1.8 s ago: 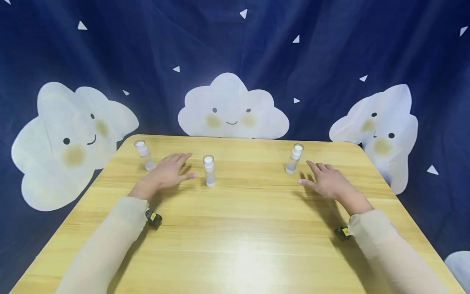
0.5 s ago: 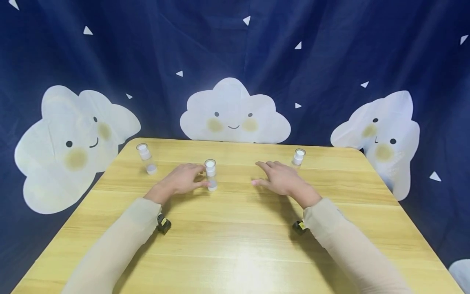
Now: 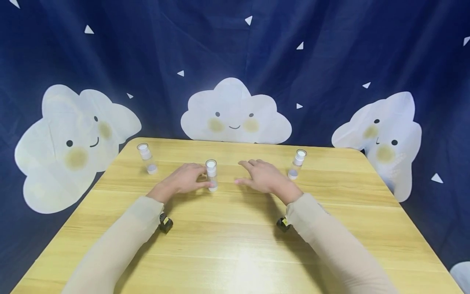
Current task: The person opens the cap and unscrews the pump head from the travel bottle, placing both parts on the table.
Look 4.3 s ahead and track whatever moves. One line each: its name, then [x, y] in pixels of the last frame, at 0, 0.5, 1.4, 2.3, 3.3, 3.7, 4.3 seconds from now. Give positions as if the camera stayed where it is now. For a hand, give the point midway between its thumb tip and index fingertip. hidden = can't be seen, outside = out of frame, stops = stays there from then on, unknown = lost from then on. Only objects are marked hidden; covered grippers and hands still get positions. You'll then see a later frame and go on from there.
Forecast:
clear travel bottle with white base: [213, 182] [213, 182] [214, 183] [222, 193] [226, 197] [226, 197] [227, 193]
clear plastic cap: [211, 165] [211, 165] [212, 166] [221, 173] [225, 178] stops
white pump head: [211, 169] [211, 169] [212, 170] [222, 177] [225, 181] stops
left hand: [210, 182] [210, 184] [214, 184] [222, 192] [226, 197] [225, 197] [226, 193]
right hand: [236, 171] [222, 171] [212, 176] [219, 181] [224, 185] stops

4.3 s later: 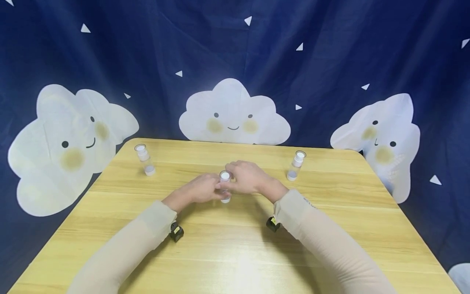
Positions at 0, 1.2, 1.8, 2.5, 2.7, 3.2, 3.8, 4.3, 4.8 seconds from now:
clear plastic cap: [225, 176] [225, 171] [225, 170] [227, 158] [229, 150] [235, 158] [251, 167] [261, 174] [269, 178]
right hand: [223, 183] [222, 177] [223, 177] [225, 165] [228, 156] [233, 163] [249, 172] [259, 178] [267, 183]

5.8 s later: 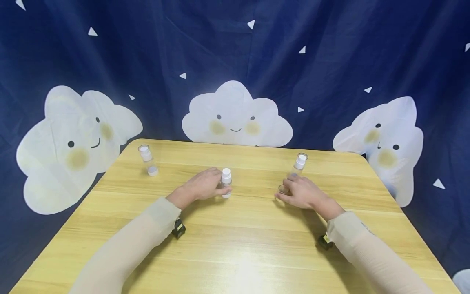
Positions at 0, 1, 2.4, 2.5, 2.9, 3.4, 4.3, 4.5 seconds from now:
right hand: [282, 196] [276, 185] [226, 180] stops

